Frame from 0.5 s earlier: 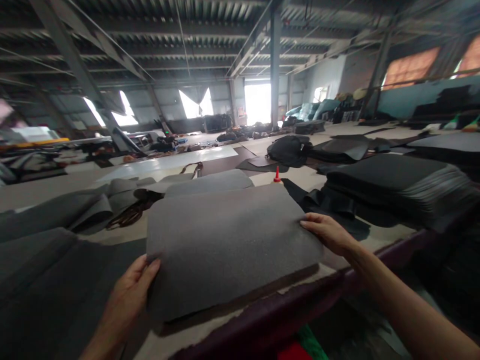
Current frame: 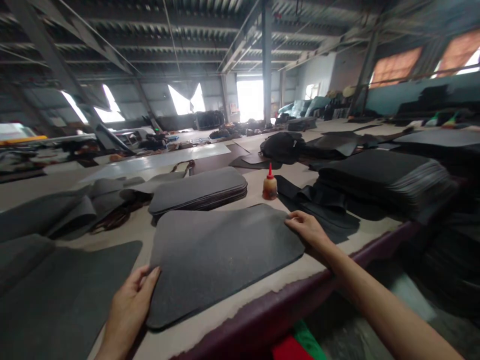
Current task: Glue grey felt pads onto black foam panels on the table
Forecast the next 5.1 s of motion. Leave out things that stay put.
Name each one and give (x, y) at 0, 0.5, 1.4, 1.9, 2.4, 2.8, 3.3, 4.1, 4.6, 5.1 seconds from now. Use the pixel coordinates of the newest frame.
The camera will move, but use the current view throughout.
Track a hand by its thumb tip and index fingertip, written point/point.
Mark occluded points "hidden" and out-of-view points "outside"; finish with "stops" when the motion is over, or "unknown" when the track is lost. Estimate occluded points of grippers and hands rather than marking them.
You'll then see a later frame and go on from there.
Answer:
grey felt pad: (221, 256) (222, 259) (237, 253) (238, 252) (233, 256) (233, 254) (231, 253) (235, 253) (232, 253) (230, 254)
left hand: (161, 268)/(158, 269) (164, 269)/(160, 271) (157, 280)/(154, 273) (156, 288)/(157, 275) (172, 277)/(173, 265) (227, 266)/(228, 252) (230, 277)/(226, 249) stops

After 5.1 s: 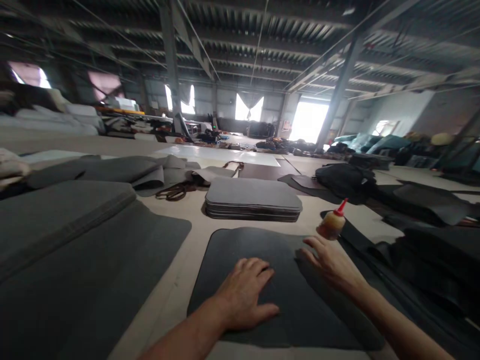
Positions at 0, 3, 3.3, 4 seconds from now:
grey felt pad: (277, 283) (302, 224) (284, 129) (257, 189)
black foam panel: hidden (297, 265) (274, 166) hidden
left hand: (279, 315)/(276, 274) (196, 240)/(209, 240) (209, 141)/(212, 140) (209, 199)/(219, 194)

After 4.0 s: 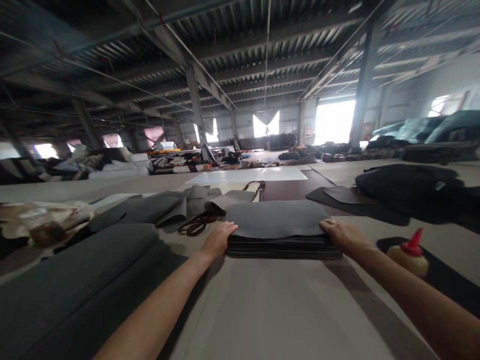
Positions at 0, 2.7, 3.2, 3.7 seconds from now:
right hand: (331, 230)/(323, 231) outside unknown

